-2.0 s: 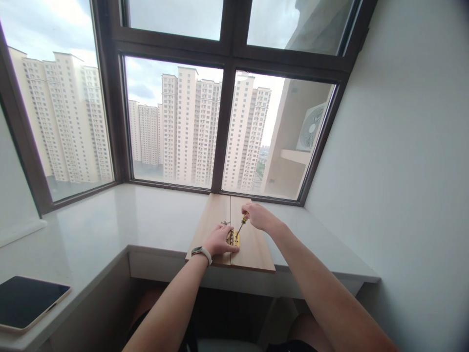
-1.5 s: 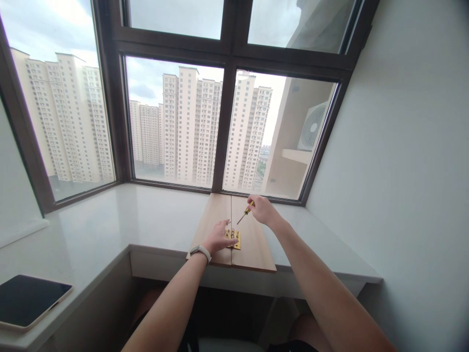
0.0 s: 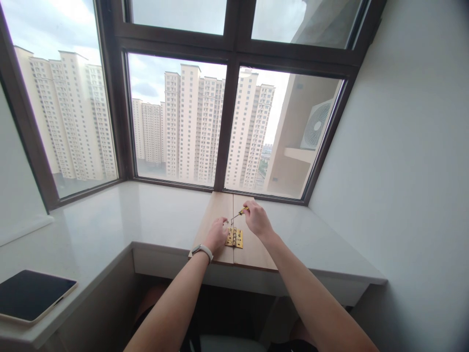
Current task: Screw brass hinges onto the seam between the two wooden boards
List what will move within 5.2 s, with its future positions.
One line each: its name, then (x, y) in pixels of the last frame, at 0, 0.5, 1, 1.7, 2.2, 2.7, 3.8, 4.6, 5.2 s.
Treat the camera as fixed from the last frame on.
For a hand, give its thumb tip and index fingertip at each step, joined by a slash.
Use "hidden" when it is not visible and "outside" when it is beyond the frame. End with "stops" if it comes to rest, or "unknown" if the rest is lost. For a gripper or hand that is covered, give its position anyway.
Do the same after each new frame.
small screw: (229, 224) (227, 222) (226, 223) (225, 223) (227, 224) (230, 230) (231, 234) stops
left hand: (228, 230)/(228, 220) (228, 226)/(228, 223) (226, 224)/(228, 226) (226, 224)/(229, 226) (227, 225)/(229, 228) (231, 230)/(232, 231) (231, 236)/(232, 238) stops
right hand: (247, 210)/(243, 208) (245, 209)/(241, 208) (243, 210)/(240, 208) (243, 209)/(239, 207) (246, 209)/(241, 209) (240, 205)/(240, 201) (238, 207)/(237, 204) stops

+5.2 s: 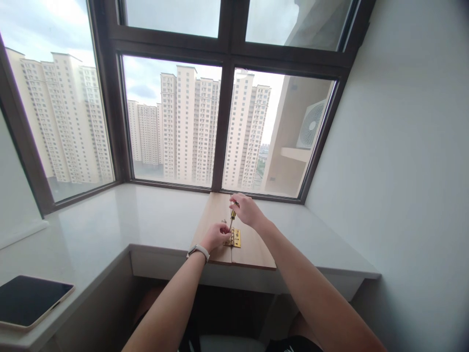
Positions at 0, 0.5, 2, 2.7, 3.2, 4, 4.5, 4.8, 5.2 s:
left hand: (231, 235)/(229, 236) (232, 235)/(230, 236) (236, 213)/(234, 199) (236, 210)/(236, 205) (237, 209)/(238, 204) stops
right hand: (232, 205)/(231, 204) (232, 205)/(232, 206) (231, 203)/(235, 208) (227, 245)/(231, 229) stops

